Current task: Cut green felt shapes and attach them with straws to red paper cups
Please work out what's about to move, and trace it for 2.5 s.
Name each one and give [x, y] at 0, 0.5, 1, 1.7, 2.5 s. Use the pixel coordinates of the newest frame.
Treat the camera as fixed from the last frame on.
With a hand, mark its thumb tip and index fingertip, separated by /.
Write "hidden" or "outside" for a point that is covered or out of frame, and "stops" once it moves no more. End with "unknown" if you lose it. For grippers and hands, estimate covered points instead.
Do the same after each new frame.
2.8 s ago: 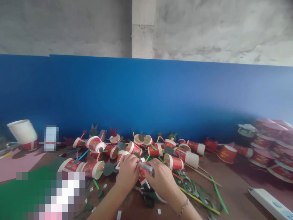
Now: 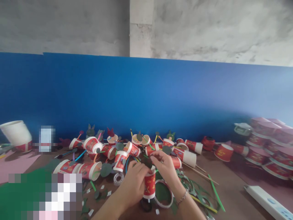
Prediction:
red paper cup with straw: [149, 184] [150, 187] [149, 186] [149, 185] [137, 173]
left hand: [142, 179]/[153, 177] [142, 178]/[152, 177] [141, 179]/[153, 177] [144, 180]/[154, 180] [131, 167]/[138, 164]
right hand: [152, 156]/[150, 157] [152, 157]/[151, 157] [150, 160]/[149, 157] [151, 160]/[151, 155] [142, 178]/[140, 184]

